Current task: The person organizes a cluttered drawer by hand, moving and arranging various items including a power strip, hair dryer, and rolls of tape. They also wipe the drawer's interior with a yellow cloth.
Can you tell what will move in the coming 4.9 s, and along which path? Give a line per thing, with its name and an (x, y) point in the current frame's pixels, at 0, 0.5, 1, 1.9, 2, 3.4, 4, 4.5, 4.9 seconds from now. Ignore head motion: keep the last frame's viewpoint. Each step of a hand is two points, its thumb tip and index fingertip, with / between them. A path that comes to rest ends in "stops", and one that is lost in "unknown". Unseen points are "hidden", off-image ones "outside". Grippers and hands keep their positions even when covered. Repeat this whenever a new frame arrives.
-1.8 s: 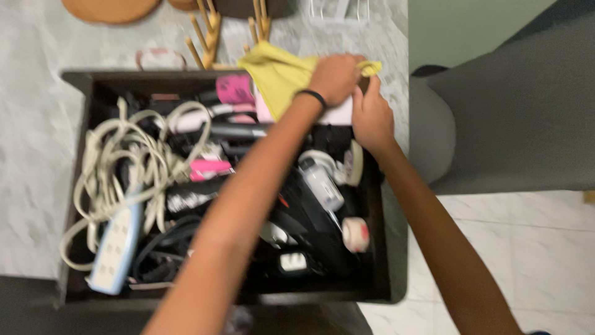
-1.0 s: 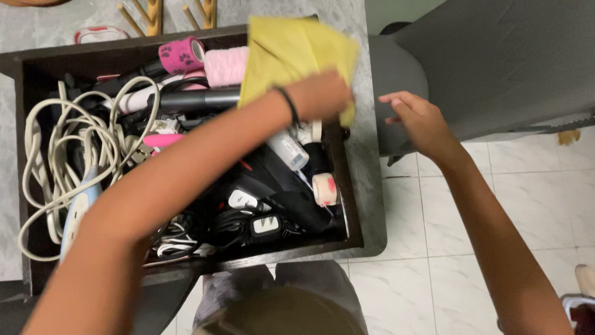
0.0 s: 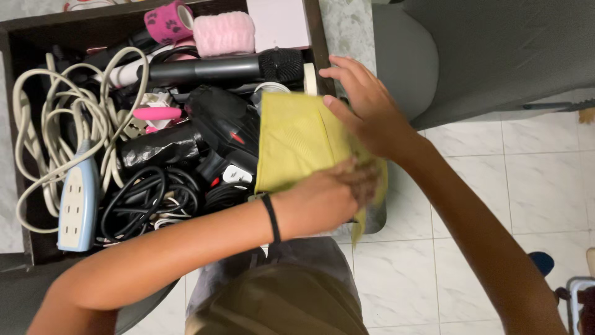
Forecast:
yellow cloth: (307, 144) (292, 172) (249, 181) (134, 223) (116, 225) (158, 216) (14, 267) (40, 236) outside
left hand: (353, 202)/(375, 186) (294, 247)/(335, 225) (234, 255)/(273, 235) (39, 223)/(94, 200) (20, 230)/(72, 201) (204, 236)/(213, 222) (23, 267)/(31, 250) (18, 223)/(9, 203) outside
right hand: (331, 101)/(327, 74) (311, 128)/(315, 94) (261, 174)/(275, 128) (160, 240)/(168, 208) (134, 234)/(137, 212) (173, 192)/(166, 184) (157, 206)/(150, 191) (61, 261)/(25, 206) (17, 140)/outside

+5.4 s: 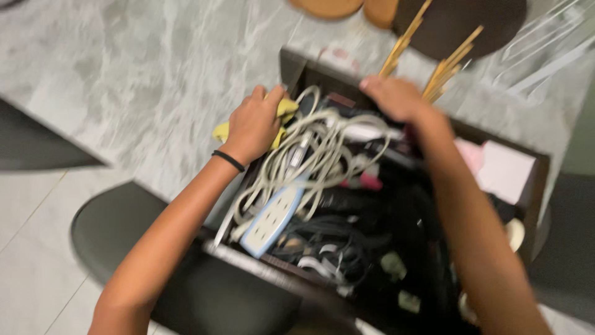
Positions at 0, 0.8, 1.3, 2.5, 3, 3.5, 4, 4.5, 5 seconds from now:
yellow cloth: (265, 121) (285, 55) (286, 50) (293, 63) (248, 88) stops
blue and white power strip with cord: (281, 205) (281, 205) (281, 205) (281, 205) (281, 205) (281, 205) (299, 202) (301, 217) (297, 208)
left hand: (275, 106)/(284, 92) (335, 58)/(330, 44) (331, 56)/(329, 42) (314, 45)/(314, 34) (274, 66)/(263, 26) (302, 176)/(298, 117) (301, 177)/(283, 133) (304, 230)/(274, 172) (304, 247)/(305, 177)
right hand: (364, 85)/(367, 81) (358, 86)/(359, 84) (357, 85)/(358, 81) (359, 88)/(363, 89) (364, 83)/(366, 77) (331, 141)/(362, 110) (281, 125)/(306, 87) (274, 155)/(291, 113) (280, 145)/(287, 121)

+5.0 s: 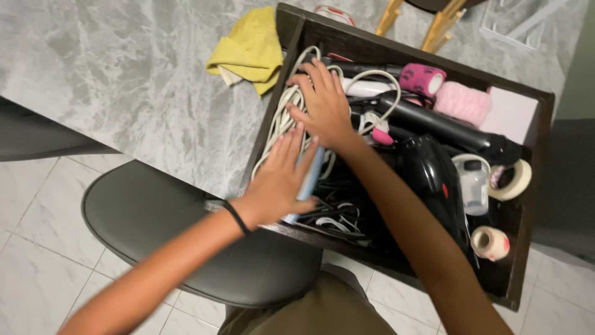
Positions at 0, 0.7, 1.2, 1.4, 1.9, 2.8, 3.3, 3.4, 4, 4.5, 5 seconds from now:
blue and white power strip with cord: (311, 169) (310, 168) (311, 158) (312, 158) (303, 177) (305, 167) (305, 162) (305, 157) (311, 156) stops
left hand: (324, 204)/(320, 133) (313, 203)/(313, 142) (318, 157)/(293, 112) (321, 158)/(294, 112) (330, 130)/(330, 84) (328, 108)/(319, 58) (321, 98)/(313, 57) (321, 93)/(314, 52) (333, 88)/(311, 43) (346, 83)/(318, 52) (333, 80)/(315, 41)
right hand: (289, 106)/(294, 80) (281, 95)/(295, 56) (298, 78)/(295, 62) (325, 80)/(324, 54) (340, 88)/(329, 76) (327, 83)/(327, 78) (326, 63)/(322, 45) (325, 60)/(320, 46) (323, 56)/(312, 47) (322, 53)/(315, 48) (323, 51)/(323, 40)

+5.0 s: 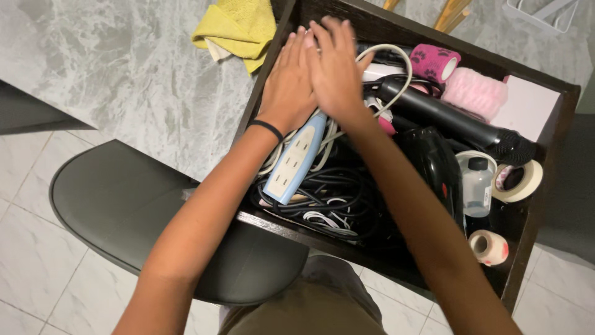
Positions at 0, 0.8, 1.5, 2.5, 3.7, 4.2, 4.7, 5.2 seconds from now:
blue and white power strip with cord: (297, 152) (297, 154) (300, 145) (297, 154) (295, 160) (287, 162) (281, 166) (292, 161)
left hand: (326, 72)/(306, 26) (316, 98)/(305, 46) (315, 91)/(295, 36) (251, 141)/(253, 132) (287, 128)/(281, 96) (289, 135)/(279, 105) (278, 116)/(232, 53) (286, 106)/(268, 67)
right hand: (315, 39)/(316, 25) (309, 62)/(329, 35) (318, 48)/(317, 18) (332, 81)/(340, 61) (306, 70)/(322, 57) (311, 63)/(313, 51) (254, 53)/(239, 22) (285, 59)/(275, 43)

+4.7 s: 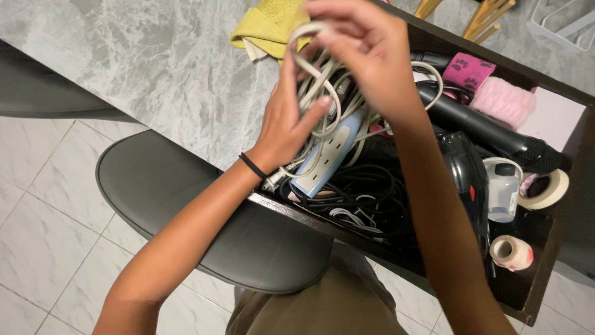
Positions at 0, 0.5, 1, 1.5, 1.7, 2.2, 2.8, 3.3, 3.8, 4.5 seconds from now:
blue and white power strip with cord: (330, 144) (328, 149) (328, 146) (319, 158) (315, 164) (315, 161) (324, 159) (323, 148) stops
left hand: (329, 98)/(292, 37) (326, 96)/(315, 57) (332, 86)/(329, 51) (316, 74)/(329, 27) (338, 69)/(339, 36) (334, 57)/(330, 19) (323, 62)/(320, 39) (307, 130)/(317, 101) (303, 125)/(314, 105) (314, 89)/(306, 79)
right hand: (323, 33)/(313, 4) (330, 51)/(324, 35) (335, 58)/(336, 33) (318, 94)/(344, 53) (312, 101)/(332, 53) (298, 91)/(334, 45) (321, 58)/(341, 32) (332, 42)/(335, 39) (335, 47)/(337, 40) (331, 92)/(322, 73)

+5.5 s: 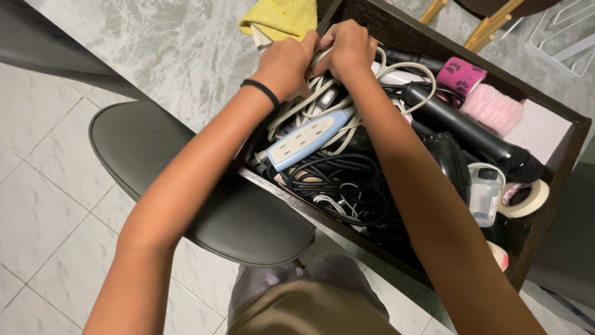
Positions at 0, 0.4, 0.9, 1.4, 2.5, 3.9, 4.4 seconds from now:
blue and white power strip with cord: (311, 132) (310, 140) (310, 135) (316, 135) (304, 147) (319, 124) (319, 124)
left hand: (306, 90)/(310, 47) (306, 99)/(305, 58) (310, 98)/(309, 63) (326, 78)/(330, 48) (341, 106)/(341, 63) (330, 49)/(310, 50) (326, 49)/(308, 50)
right hand: (317, 74)/(325, 50) (314, 76)/(323, 49) (311, 78)/(324, 52) (375, 50)/(373, 39) (331, 98)/(352, 61) (559, 177)/(567, 190) (569, 177)/(586, 180)

